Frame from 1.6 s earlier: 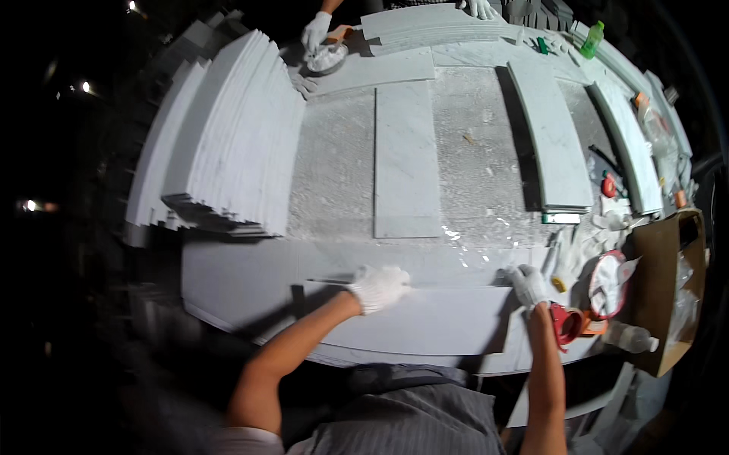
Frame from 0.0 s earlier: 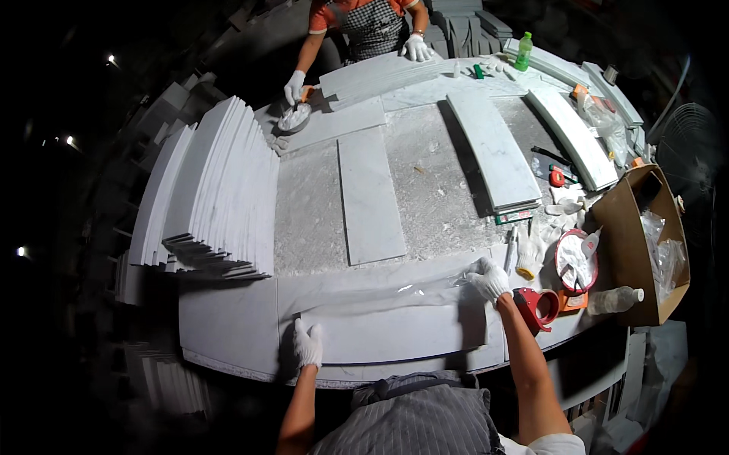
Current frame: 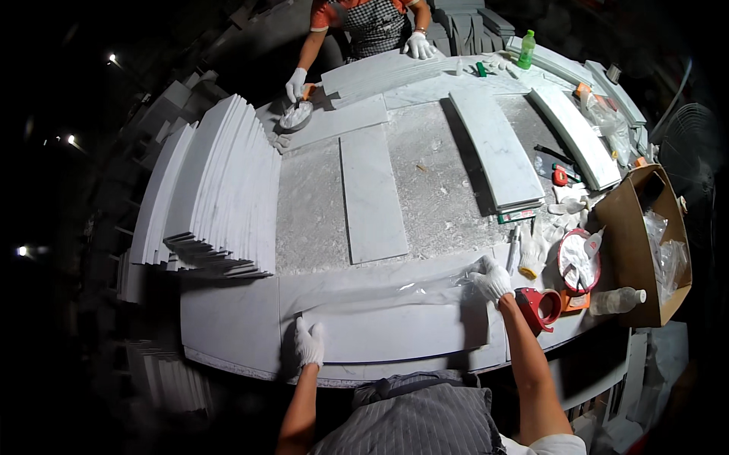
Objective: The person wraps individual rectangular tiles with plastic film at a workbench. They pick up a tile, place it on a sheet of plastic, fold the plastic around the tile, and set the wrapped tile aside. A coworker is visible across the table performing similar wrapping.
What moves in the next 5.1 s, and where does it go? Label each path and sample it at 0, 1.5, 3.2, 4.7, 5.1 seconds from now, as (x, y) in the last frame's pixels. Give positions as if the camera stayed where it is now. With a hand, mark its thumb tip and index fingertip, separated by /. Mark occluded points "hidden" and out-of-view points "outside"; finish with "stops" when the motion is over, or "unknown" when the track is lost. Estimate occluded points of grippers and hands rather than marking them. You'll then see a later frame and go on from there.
clear plastic film: (395, 293) (393, 270) (406, 270) (399, 276) (398, 276)
white marble tile: (197, 159) (199, 160) (208, 154) (395, 327) (393, 327)
left hand: (319, 326)/(300, 318) (211, 198)/(197, 188) (210, 153)/(204, 149) (397, 355)/(401, 340) (426, 364)/(430, 335)
right hand: (472, 275)/(477, 271) (478, 259)/(480, 265) (474, 264)/(476, 272) (470, 259)/(473, 270) (472, 256)/(473, 268)

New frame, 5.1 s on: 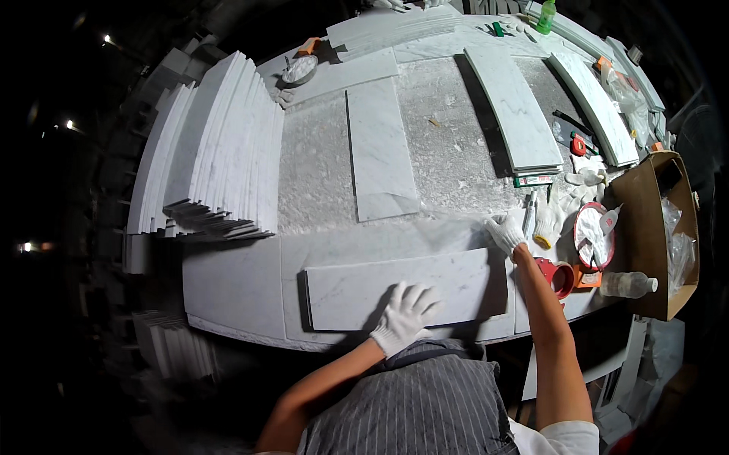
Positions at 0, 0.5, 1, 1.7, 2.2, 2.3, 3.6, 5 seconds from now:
clear plastic film: (404, 237) (410, 236) (413, 234) (393, 239) (392, 240) (397, 238) (419, 284) (425, 285)
left hand: (432, 332)/(437, 301) (439, 326)/(446, 303) (394, 297)/(378, 276) (320, 286)/(309, 282) (325, 287)/(310, 282) (326, 285)/(312, 281) (349, 286)/(347, 272) (409, 306)/(402, 284)
right hand: (483, 220)/(483, 232) (487, 218)/(489, 232) (492, 221)/(491, 228) (487, 222)/(482, 226) (478, 225)/(478, 220) (481, 220)/(481, 214) (500, 310)/(497, 304) (480, 294)/(485, 276)

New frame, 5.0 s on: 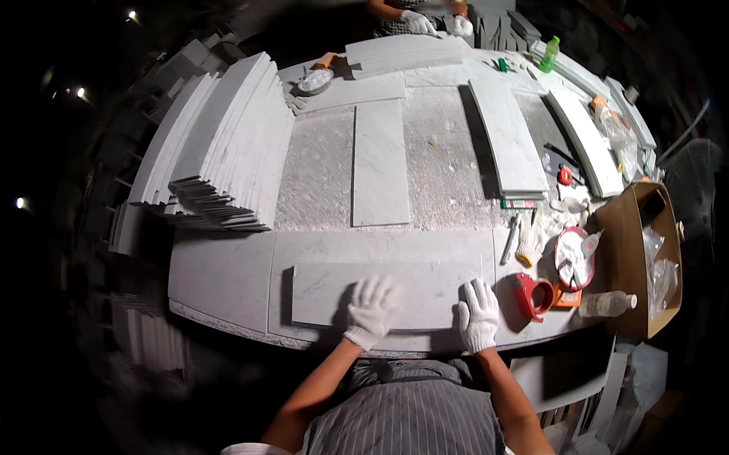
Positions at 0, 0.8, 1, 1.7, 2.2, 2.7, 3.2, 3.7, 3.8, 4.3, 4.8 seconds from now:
clear plastic film: (410, 293) (402, 309) (402, 309) (402, 309) (402, 309) (402, 309) (402, 309) (402, 309) (402, 309) (402, 309) hidden
white marble tile: (380, 162) (380, 162) (382, 161) (384, 160) (391, 157) (387, 153) (407, 241) (398, 282) (396, 283) (392, 290) (401, 299)
left hand: (394, 308)/(390, 287) (397, 273)/(396, 258) (378, 219)/(364, 207) (370, 193)/(366, 204) (393, 154)/(384, 159) (381, 160)/(380, 159) (341, 264)/(359, 245) (333, 300)/(359, 287) (332, 301)/(356, 288) (322, 310)/(347, 297) (348, 320)/(360, 311)
right hand: (463, 304)/(470, 287) (412, 223)/(420, 207) (407, 221)/(416, 207) (408, 223)/(419, 209) (408, 235)/(411, 212) (450, 339)/(455, 324) (451, 325)/(481, 292) (470, 323)/(476, 322) (471, 322)/(477, 320) (460, 332)/(466, 325) (471, 322)/(478, 315)

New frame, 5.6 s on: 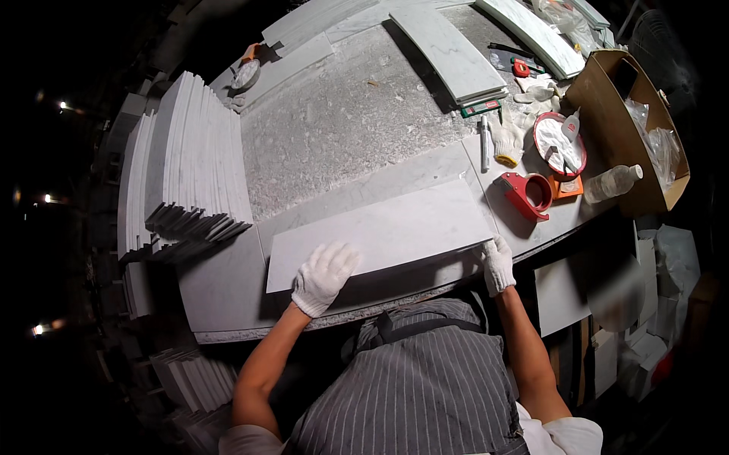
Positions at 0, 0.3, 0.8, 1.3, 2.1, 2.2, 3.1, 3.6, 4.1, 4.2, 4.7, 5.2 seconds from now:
flat white and brown cardboard box blank: (590, 279) (590, 279) (590, 279) (590, 279) (590, 279) (590, 279) (590, 279) (597, 281) (589, 275) (589, 276) (602, 323) (415, 315)
left hand: (346, 268)/(356, 256) (361, 277)/(366, 255) (345, 258)/(318, 236) (303, 263)/(288, 261) (307, 261)/(290, 254) (325, 253)/(306, 240) (498, 364)/(511, 341) (543, 306)/(547, 290) (555, 280)/(542, 264) (560, 280)/(547, 261) (549, 330)/(558, 316) (273, 350)/(277, 338)
right hand: (486, 235)/(481, 236) (488, 236)/(483, 237) (495, 236)/(489, 234) (484, 218)/(485, 209) (472, 218)/(479, 202) (475, 227)/(486, 209) (502, 364)/(489, 346) (545, 349)/(535, 339) (537, 316)/(532, 319) (540, 317)/(534, 319) (614, 364)/(652, 350) (526, 334)/(524, 329)

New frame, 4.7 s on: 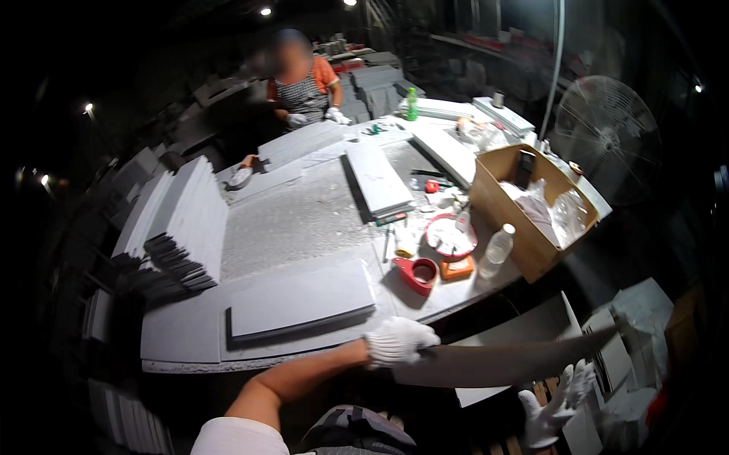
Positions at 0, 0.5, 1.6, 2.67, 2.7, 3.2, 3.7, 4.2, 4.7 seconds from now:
flat white and brown cardboard box blank: (496, 362) (273, 303) (275, 283) (262, 262) (264, 264) (268, 275) (282, 279) (287, 284) (270, 251)
left hand: (420, 358)/(430, 349) (207, 315)/(213, 304) (272, 304)/(275, 281) (235, 298)/(227, 279) (235, 304)/(228, 287) (278, 279)/(277, 270) (278, 284)/(275, 278) (286, 291)/(280, 284) (261, 271)/(256, 255)
right hand: (518, 393)/(564, 366) (365, 327)/(358, 318) (312, 294)/(326, 292) (286, 272)/(279, 258) (286, 273)/(281, 261) (285, 269)/(278, 246) (336, 272)/(330, 247) (337, 272)/(337, 255) (329, 245)/(321, 229)

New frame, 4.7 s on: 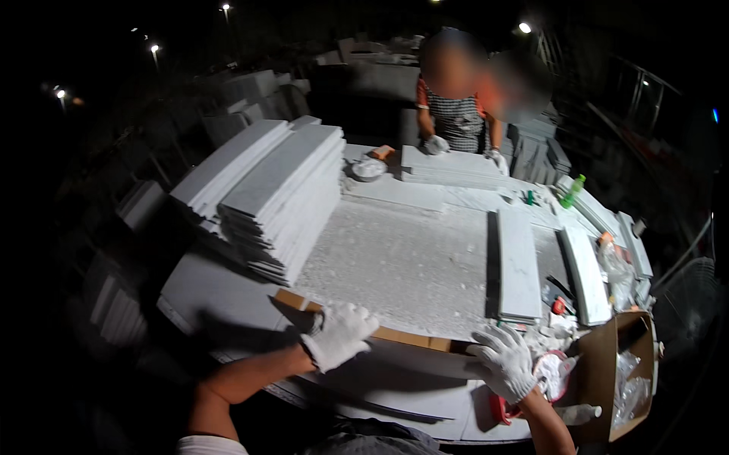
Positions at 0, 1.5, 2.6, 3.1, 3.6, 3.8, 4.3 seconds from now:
flat white and brown cardboard box blank: (399, 344) (392, 350) (414, 355) (409, 358) (407, 365) stops
left hand: (369, 349)/(372, 326) (357, 347)/(359, 335) (393, 360)/(391, 343) (396, 360)/(400, 341) (385, 368)/(391, 351) stops
right hand: (469, 371)/(472, 349) (417, 360)/(421, 356) (476, 395)/(492, 365) (475, 388)/(486, 360) (481, 383)/(484, 371) (473, 388)/(485, 372) (469, 390)/(487, 376)

